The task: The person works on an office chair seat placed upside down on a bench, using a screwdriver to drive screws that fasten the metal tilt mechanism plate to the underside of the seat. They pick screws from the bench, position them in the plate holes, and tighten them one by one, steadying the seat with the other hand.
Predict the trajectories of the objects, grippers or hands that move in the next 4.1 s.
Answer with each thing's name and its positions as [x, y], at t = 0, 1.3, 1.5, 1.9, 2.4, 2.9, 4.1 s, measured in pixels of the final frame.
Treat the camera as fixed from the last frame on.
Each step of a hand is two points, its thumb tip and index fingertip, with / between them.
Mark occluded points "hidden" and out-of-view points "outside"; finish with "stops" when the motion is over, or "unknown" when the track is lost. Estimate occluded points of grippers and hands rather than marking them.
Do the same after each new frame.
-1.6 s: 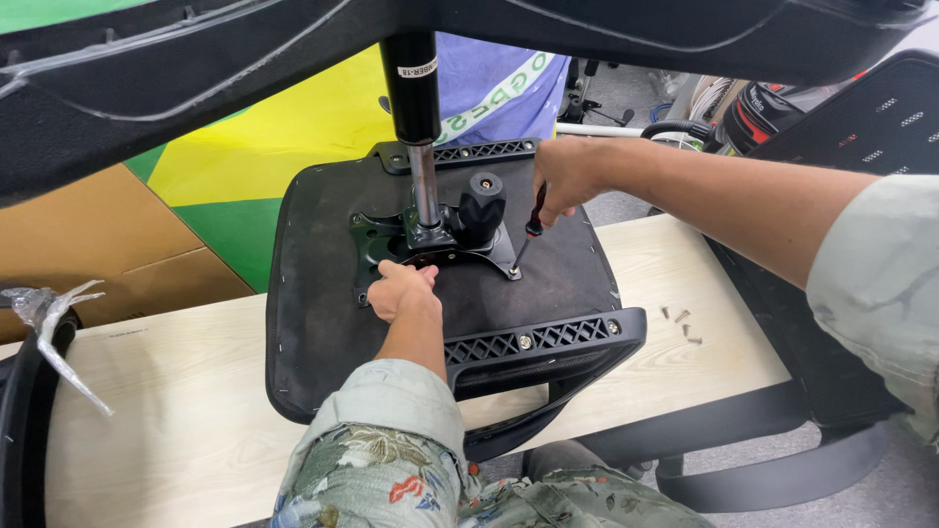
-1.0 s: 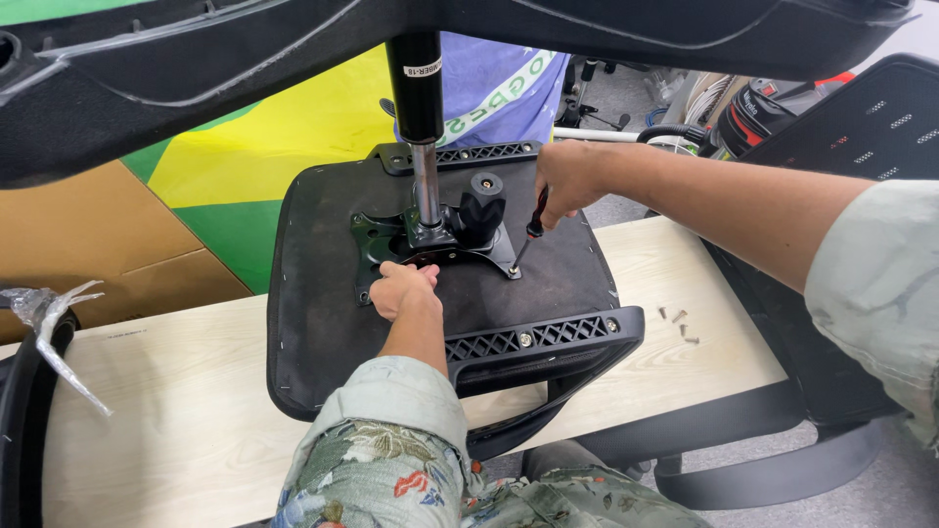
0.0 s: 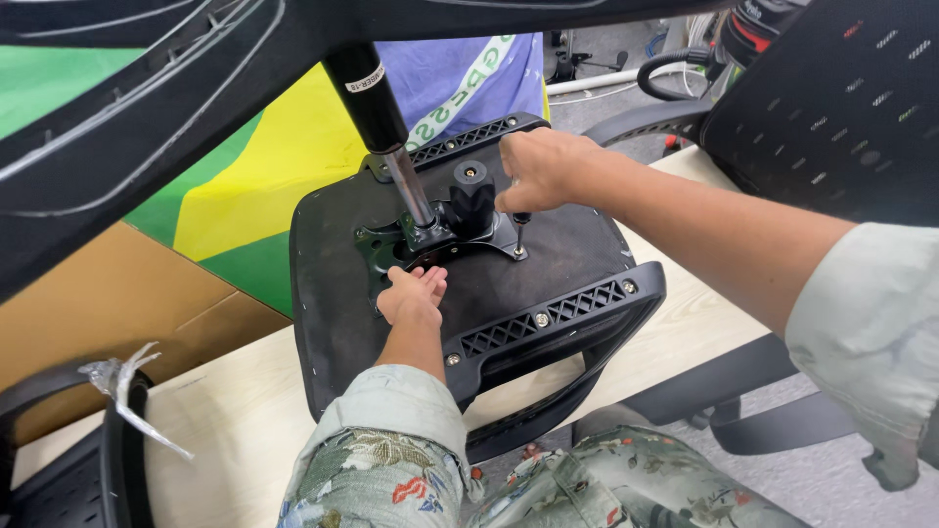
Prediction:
red and black screwdriver: [521, 219] [578, 269] [558, 252] [578, 273] stops
left hand: [395, 268]/[423, 272] [403, 294]/[360, 290] [398, 294]/[374, 289] [399, 295]/[378, 293] [399, 297]/[382, 294] [400, 298]/[376, 293] [399, 296]/[389, 300]
right hand: [505, 203]/[522, 172] [535, 260]/[541, 252] [531, 258]/[539, 252] [530, 270]/[522, 251] [526, 272]/[524, 252] stops

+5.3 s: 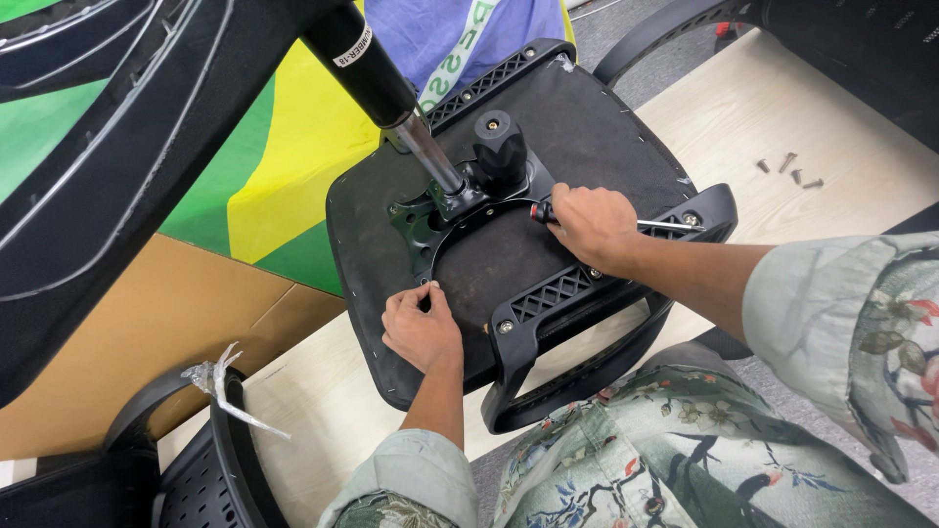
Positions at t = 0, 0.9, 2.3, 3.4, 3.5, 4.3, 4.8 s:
red and black screwdriver: [605, 219] [606, 217] [605, 221] [823, 147] [855, 168] [881, 132] [899, 152]
small metal screw: [813, 185] [813, 185] [813, 185] [813, 185] [813, 185] [808, 169] [818, 148]
left hand: [434, 287]/[432, 293] [434, 286]/[433, 291] [445, 283]/[379, 292] [442, 274]/[406, 277] stops
right hand: [551, 225]/[571, 209] [553, 225]/[569, 211] [553, 235]/[562, 218] [803, 157]/[824, 137] [844, 170]/[868, 152] [893, 128]/[913, 128] [912, 143]/[928, 144]

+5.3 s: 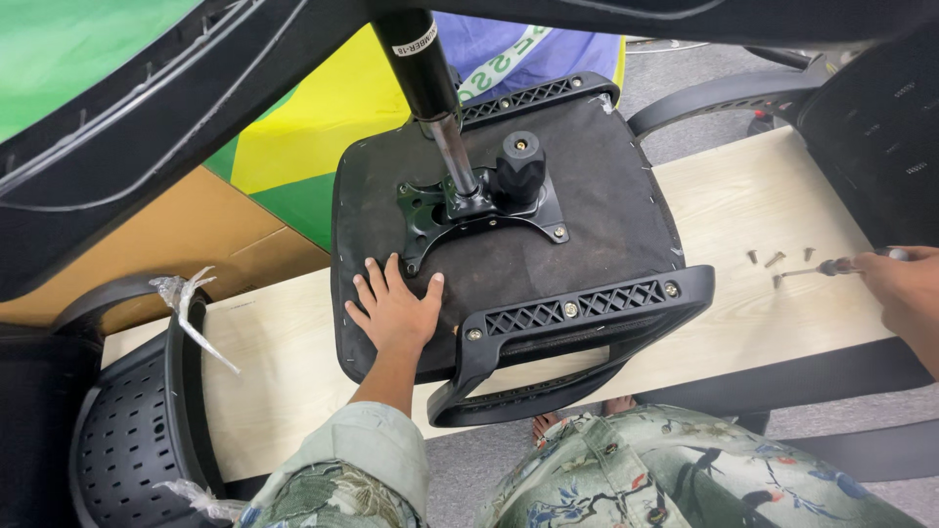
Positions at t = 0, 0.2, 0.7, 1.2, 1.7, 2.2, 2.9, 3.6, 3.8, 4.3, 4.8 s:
red and black screwdriver: [842, 265] [847, 263] [861, 257] [825, 200] [643, 203] [483, 275] [496, 262] [550, 242] [544, 255] stops
small metal screw: [778, 280] [779, 270] [786, 264] [720, 207] [555, 224] [428, 308] [469, 283] [409, 276] stops
left hand: [440, 279]/[390, 255] [438, 276]/[389, 253] [436, 276]/[388, 253] [436, 279]/[388, 256] [436, 286]/[387, 265] [440, 293]/[421, 266] [476, 303]/[453, 278] [405, 285]/[393, 278] [407, 282]/[395, 274] stops
right hand: [857, 260]/[871, 269] [862, 262]/[876, 270] [902, 249]/[910, 257] [921, 212]/[902, 209] [689, 197]/[692, 183] [508, 265]/[513, 245] [525, 244]/[527, 240] [590, 208]/[596, 222] [583, 224]/[585, 240] [583, 234]/[589, 249] [583, 236]/[590, 249]

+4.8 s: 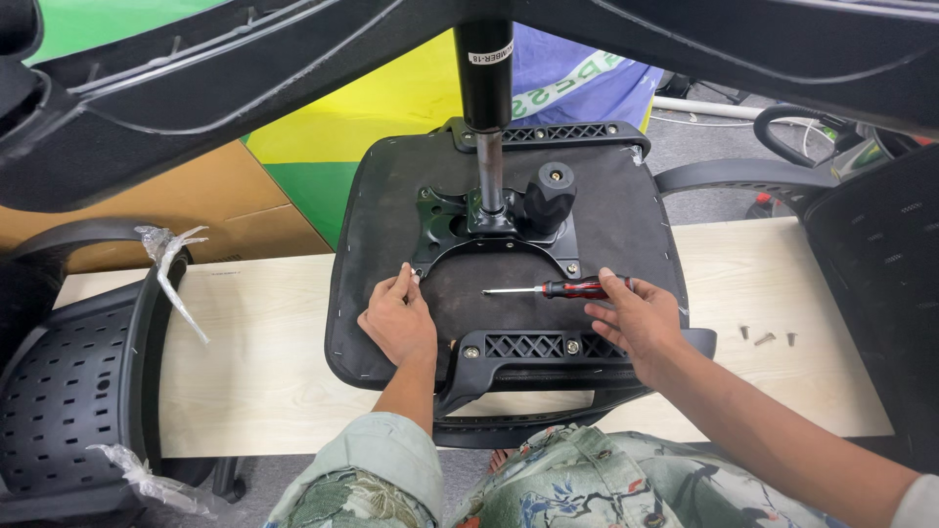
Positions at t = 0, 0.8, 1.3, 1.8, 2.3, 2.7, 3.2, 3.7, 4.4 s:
red and black screwdriver: [559, 289] [556, 290] [559, 298] [539, 268] [450, 232] [451, 230] [437, 226] [430, 224] [422, 219]
right hand: [604, 273]/[604, 287] [598, 277]/[597, 284] [597, 300]/[596, 291] [569, 267]/[573, 255] [476, 214]/[483, 199] [476, 211]/[481, 195] [453, 209]/[458, 190] [443, 208]/[447, 185] [450, 208]/[419, 188]

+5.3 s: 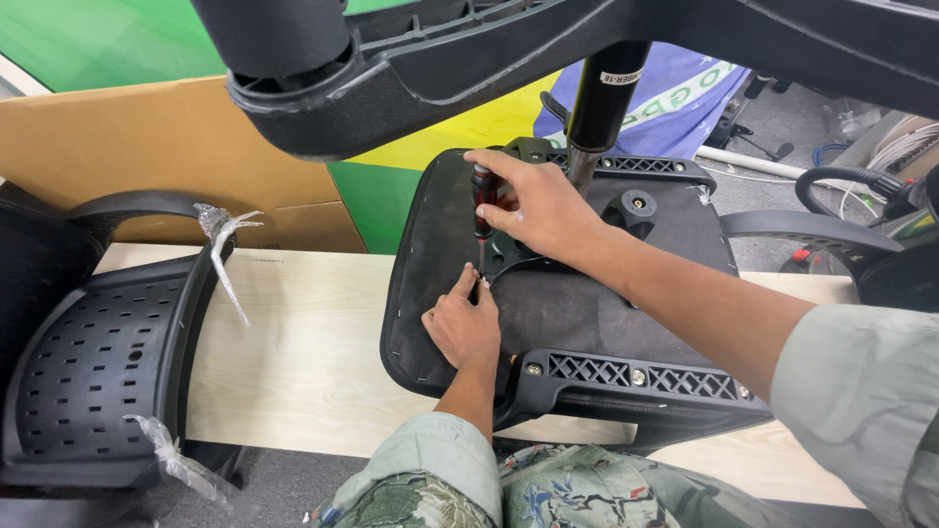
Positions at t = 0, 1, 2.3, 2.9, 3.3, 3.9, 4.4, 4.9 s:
right hand: [484, 215]/[468, 157] [486, 214]/[486, 157] [494, 210]/[492, 151] [483, 227]/[481, 173] [485, 231]/[471, 172] [487, 226]/[489, 161] [485, 229]/[476, 161] [484, 222]/[488, 155]

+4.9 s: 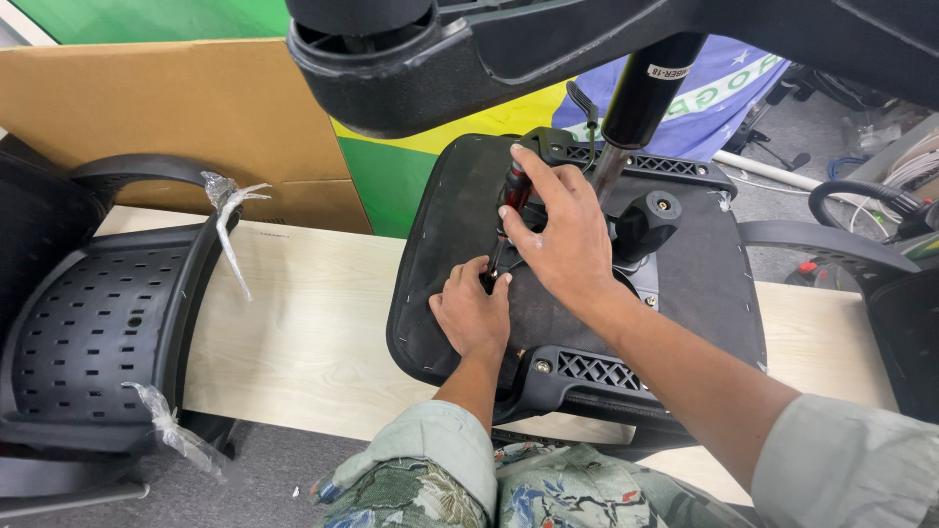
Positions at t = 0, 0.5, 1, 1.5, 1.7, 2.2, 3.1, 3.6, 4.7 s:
red and black screwdriver: [509, 210] [509, 220] [518, 218] [506, 218] [517, 214] [526, 210] [513, 214] [524, 219] [523, 233]
black five-star chair base with gas cylinder: [679, 15] [679, 15] [679, 15] [679, 15] [679, 15] [700, 8] [695, 32] stops
left hand: [506, 278]/[484, 261] [507, 280]/[486, 262] [506, 280]/[485, 263] [462, 239]/[443, 216] [465, 175]/[440, 125] [538, 98]/[505, 57] [432, 155]/[459, 168] [508, 285]/[497, 272] [508, 292]/[501, 277]
right hand: [506, 216]/[517, 147] [505, 246]/[522, 156] [509, 230]/[542, 154] [496, 228]/[512, 162] [503, 224]/[526, 160] [506, 227]/[536, 162] [507, 202]/[517, 153] [515, 241]/[544, 152] [507, 256]/[552, 175]

